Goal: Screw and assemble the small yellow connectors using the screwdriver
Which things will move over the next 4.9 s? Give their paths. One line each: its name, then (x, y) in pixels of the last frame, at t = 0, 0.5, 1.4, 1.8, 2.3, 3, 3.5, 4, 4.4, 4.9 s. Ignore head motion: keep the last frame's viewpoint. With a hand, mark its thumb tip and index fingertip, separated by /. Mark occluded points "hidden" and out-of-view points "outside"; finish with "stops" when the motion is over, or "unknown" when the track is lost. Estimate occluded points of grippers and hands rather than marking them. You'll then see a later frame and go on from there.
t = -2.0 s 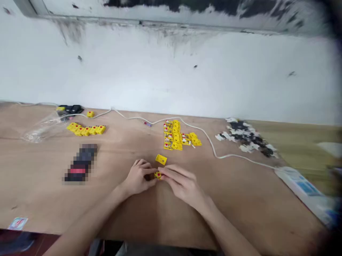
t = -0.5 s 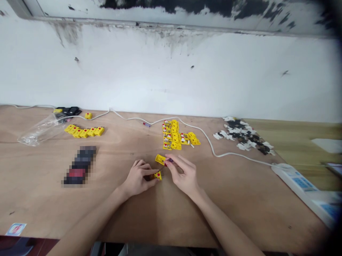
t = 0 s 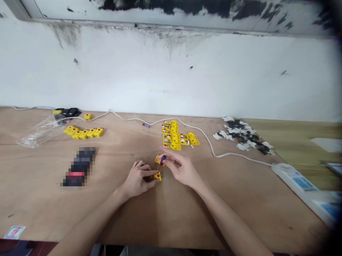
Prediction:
small purple-handled screwdriver: (162, 162) (161, 161) (161, 166) (160, 167) (159, 167) (167, 162) (182, 156) (182, 162) stops
yellow connector cover: (159, 160) (159, 160) (159, 160) (159, 160) (159, 160) (159, 160) (160, 158) (158, 168) (156, 174) (156, 174)
left hand: (159, 181)/(161, 174) (159, 181)/(159, 174) (159, 181)/(159, 173) (159, 181)/(159, 174) (159, 181)/(159, 175) (158, 181)/(161, 173) (160, 161)/(160, 158) (157, 162)/(157, 173) (156, 182)/(156, 172) (156, 181)/(156, 172)
right hand: (165, 160)/(158, 151) (164, 154)/(159, 155) (168, 163)/(167, 165) (170, 170)/(167, 169) (164, 166)/(168, 169) (169, 160)/(174, 162) (182, 157)/(179, 154) (161, 175)/(158, 161) (160, 181)/(157, 172) (160, 181)/(158, 174)

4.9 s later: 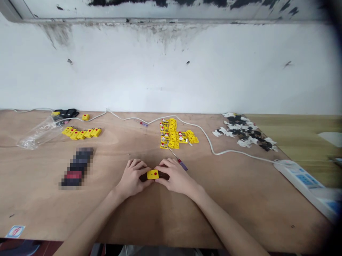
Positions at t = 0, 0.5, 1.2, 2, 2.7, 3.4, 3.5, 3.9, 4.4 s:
yellow connector base with red button: (153, 177) (154, 175) (153, 178) (153, 174) (161, 175) (162, 174) (159, 174) (155, 177) (154, 180)
left hand: (154, 180)/(153, 172) (151, 179)/(155, 170) (152, 181)/(153, 172) (155, 175)/(155, 170) (157, 181)/(158, 170) (156, 178)/(159, 167) (154, 176)/(159, 166) (153, 180)/(154, 173) (153, 180)/(156, 177)
right hand: (157, 181)/(155, 173) (158, 177)/(154, 169) (162, 177)/(154, 171) (158, 176)/(156, 169) (159, 183)/(159, 168) (163, 180)/(164, 165) (162, 181)/(161, 166) (163, 180)/(160, 169) (161, 181)/(156, 179)

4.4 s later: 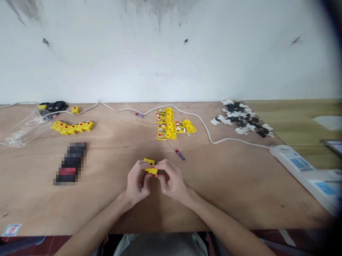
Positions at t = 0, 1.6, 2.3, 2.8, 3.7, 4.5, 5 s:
small purple-handled screwdriver: (177, 151) hidden hidden (245, 157) (165, 157) (167, 156) (165, 158)

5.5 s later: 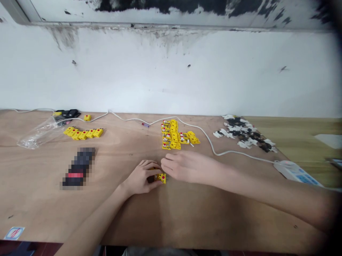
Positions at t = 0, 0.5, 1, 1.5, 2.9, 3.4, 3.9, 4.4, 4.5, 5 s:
small purple-handled screwdriver: (162, 168) (164, 167) (166, 167) (168, 168) (173, 163) (160, 168) (161, 169) (168, 154) (167, 152) (175, 156)
yellow connector base with red button: (160, 178) (161, 178) (161, 178) (160, 178) (160, 178) (161, 180) (161, 180) (155, 174) stops
yellow connector cover: (153, 168) (153, 168) (153, 168) (153, 168) (153, 168) (161, 176) (161, 176) (155, 170) stops
left hand: (162, 184)/(166, 176) (162, 183)/(164, 177) (162, 183)/(164, 175) (162, 183)/(165, 175) (153, 174)/(155, 165) (159, 182)/(164, 174) (159, 183)/(164, 174) (154, 179)/(155, 165) (150, 175)/(151, 159) (132, 156)/(133, 158)
right hand: (171, 168)/(172, 172) (175, 178)/(172, 175) (173, 168)/(177, 171) (174, 170)/(178, 177) (174, 173)/(171, 164) (165, 183)/(163, 173) (163, 184)/(163, 178) (167, 161)/(163, 153) (165, 162)/(164, 149) (178, 154)/(175, 151)

